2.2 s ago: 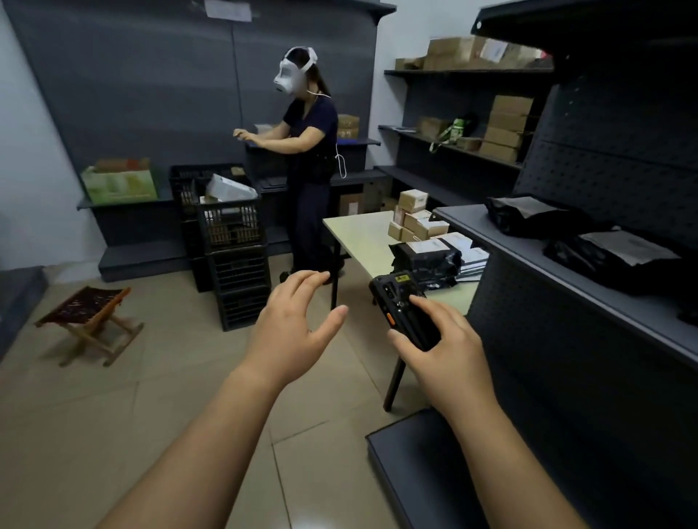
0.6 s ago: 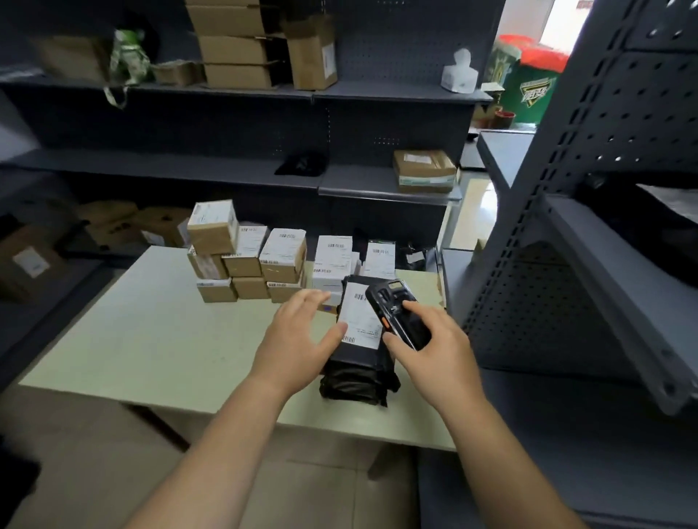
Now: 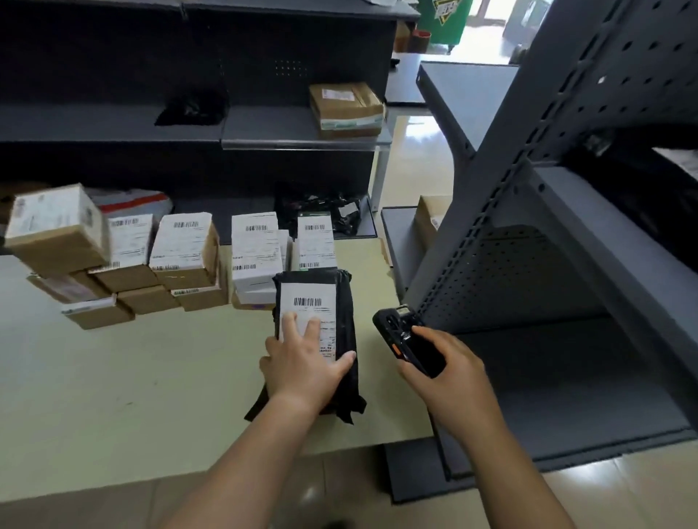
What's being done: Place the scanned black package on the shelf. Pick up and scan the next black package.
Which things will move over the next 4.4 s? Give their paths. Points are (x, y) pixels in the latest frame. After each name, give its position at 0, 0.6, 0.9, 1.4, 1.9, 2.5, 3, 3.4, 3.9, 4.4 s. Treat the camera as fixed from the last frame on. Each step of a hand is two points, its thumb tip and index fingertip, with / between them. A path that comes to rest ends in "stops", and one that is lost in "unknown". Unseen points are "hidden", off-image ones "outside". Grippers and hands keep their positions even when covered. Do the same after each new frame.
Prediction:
black handheld barcode scanner: (408, 339) (399, 337) (378, 296) (239, 172) (149, 189) (230, 236) hidden hidden hidden hidden
black package with white label: (313, 333) (302, 333) (239, 264) (70, 81) (66, 61) (73, 104) outside hidden hidden hidden
left hand: (352, 348)/(316, 318) (333, 367)/(303, 324) (281, 314)/(236, 258) (142, 176)/(39, 65) (149, 167)/(45, 57) (163, 205)/(58, 100) unknown
right hand: (399, 361)/(409, 327) (391, 365)/(401, 324) (363, 335)/(383, 278) (202, 257)/(248, 115) (111, 298)/(156, 96) (221, 337)/(233, 147) unknown

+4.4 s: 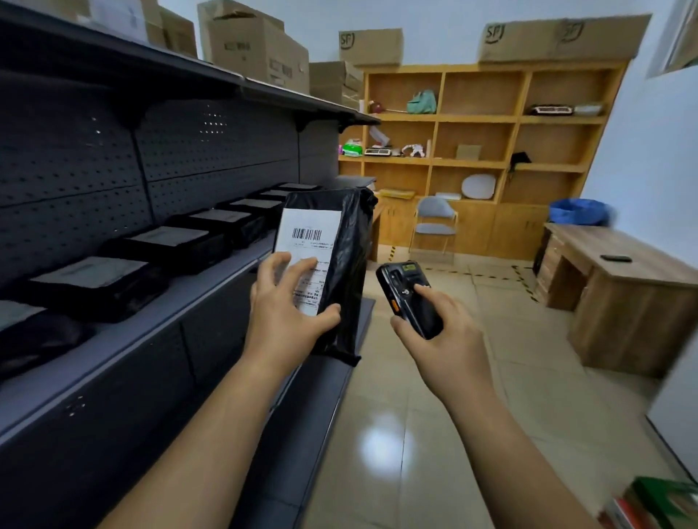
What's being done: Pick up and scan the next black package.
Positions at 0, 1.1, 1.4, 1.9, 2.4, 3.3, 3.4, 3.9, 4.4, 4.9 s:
black handheld barcode scanner: (410, 299) (427, 193) (422, 186) (374, 172) (349, 170) (340, 175) (342, 175) (362, 175) (376, 201) (403, 265)
black package with white label: (322, 270) (398, 180) (395, 173) (357, 166) (337, 174) (318, 186) (322, 184) (320, 183) (320, 183) hidden
left hand: (337, 308)/(318, 264) (404, 193)/(394, 181) (400, 185)/(393, 173) (362, 173)/(353, 164) (344, 174)/(330, 169) (326, 181)/(310, 181) (329, 177)/(313, 177) (365, 175)/(352, 169) (387, 208)/(373, 205) (447, 272)/(454, 281)
right hand: (395, 320)/(412, 285) (422, 200)/(428, 190) (418, 192)/(422, 184) (374, 176)/(373, 169) (351, 174)/(347, 167) (343, 180)/(337, 173) (345, 179)/(340, 173) (366, 180)/(359, 173) (382, 207)/(371, 198) (414, 271)/(397, 264)

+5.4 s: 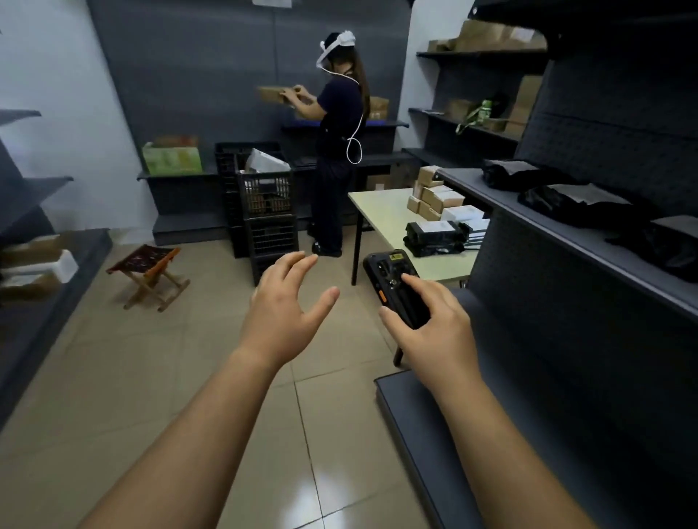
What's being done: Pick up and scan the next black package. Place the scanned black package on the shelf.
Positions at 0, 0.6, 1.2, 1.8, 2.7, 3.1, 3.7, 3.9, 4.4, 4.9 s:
black handheld barcode scanner: (397, 287) (335, 177) (384, 166) (433, 191) (439, 224) (439, 202) (439, 131) (433, 127) (425, 127) (404, 130)
black package with white label: (434, 232) (434, 232) (434, 232) (434, 232) (433, 232) (435, 211) (455, 136) (455, 135) (447, 136) (417, 126)
left hand: (334, 286)/(315, 252) (307, 178)/(299, 166) (363, 159)/(364, 154) (419, 187)/(427, 183) (431, 234)/(437, 227) (429, 213)/(435, 206) (446, 145)/(452, 132) (446, 144)/(451, 131) (439, 146)/(444, 133) (403, 137)/(411, 122)
right hand: (384, 309)/(402, 274) (329, 184)/(339, 174) (375, 170)/(388, 163) (425, 191)/(439, 191) (432, 222)/(444, 225) (431, 201)/(445, 203) (431, 134)/(445, 128) (425, 130)/(440, 123) (417, 130)/(431, 123) (395, 136)/(410, 127)

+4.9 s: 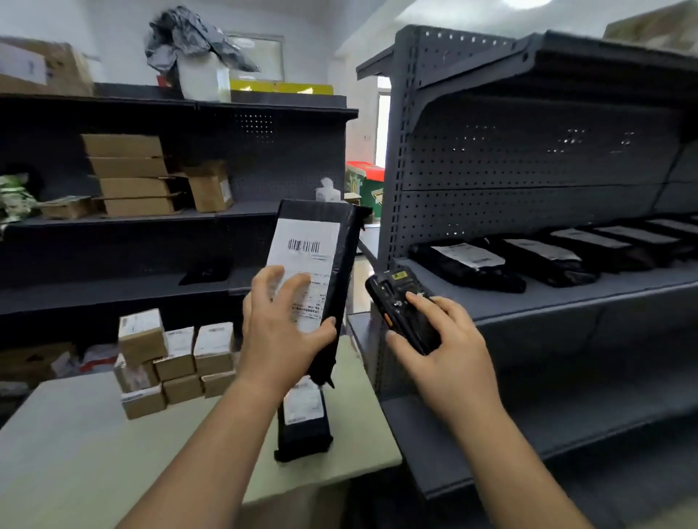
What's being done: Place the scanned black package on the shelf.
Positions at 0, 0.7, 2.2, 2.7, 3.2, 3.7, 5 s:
black handheld barcode scanner: (404, 309) outside outside outside outside outside outside
black package with white label: (312, 281) outside outside outside outside outside outside
left hand: (332, 322)/(310, 284) outside outside outside outside outside outside
right hand: (390, 335)/(404, 295) outside outside outside outside outside outside

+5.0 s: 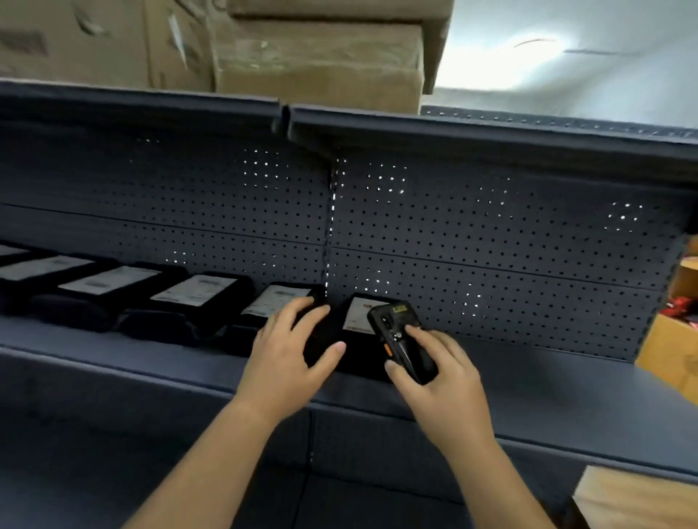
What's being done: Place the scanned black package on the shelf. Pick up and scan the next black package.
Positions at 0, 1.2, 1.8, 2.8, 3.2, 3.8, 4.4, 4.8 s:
black handheld barcode scanner: (402, 340) outside outside outside outside outside outside outside
right hand: (389, 364)/(405, 327) outside outside outside outside outside outside outside

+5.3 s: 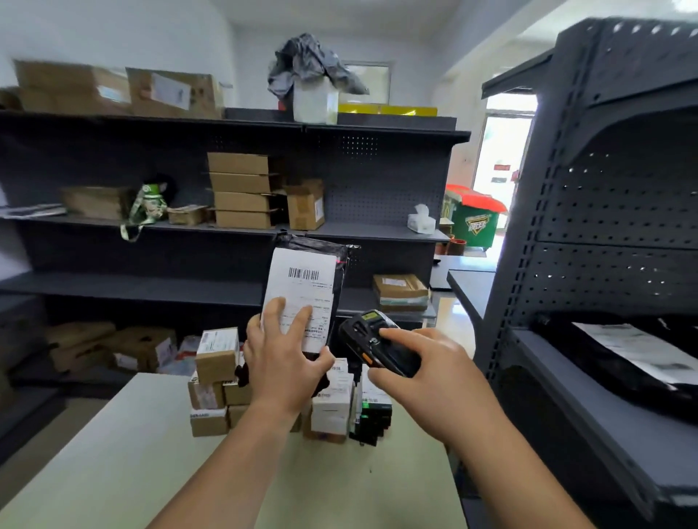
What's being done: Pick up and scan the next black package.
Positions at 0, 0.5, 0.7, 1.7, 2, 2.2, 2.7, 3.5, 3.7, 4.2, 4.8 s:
black handheld barcode scanner: (378, 342) (355, 362) (363, 370) outside hidden hidden hidden hidden hidden hidden outside
black package with white label: (302, 305) (286, 310) (287, 315) (474, 346) outside outside hidden hidden hidden hidden outside
left hand: (326, 351)/(308, 314) (310, 357)/(291, 320) (309, 365)/(289, 325) (538, 441)/(514, 363) outside unknown
right hand: (371, 368)/(377, 323) (349, 393)/(352, 338) (354, 401)/(362, 346) outside outside unknown

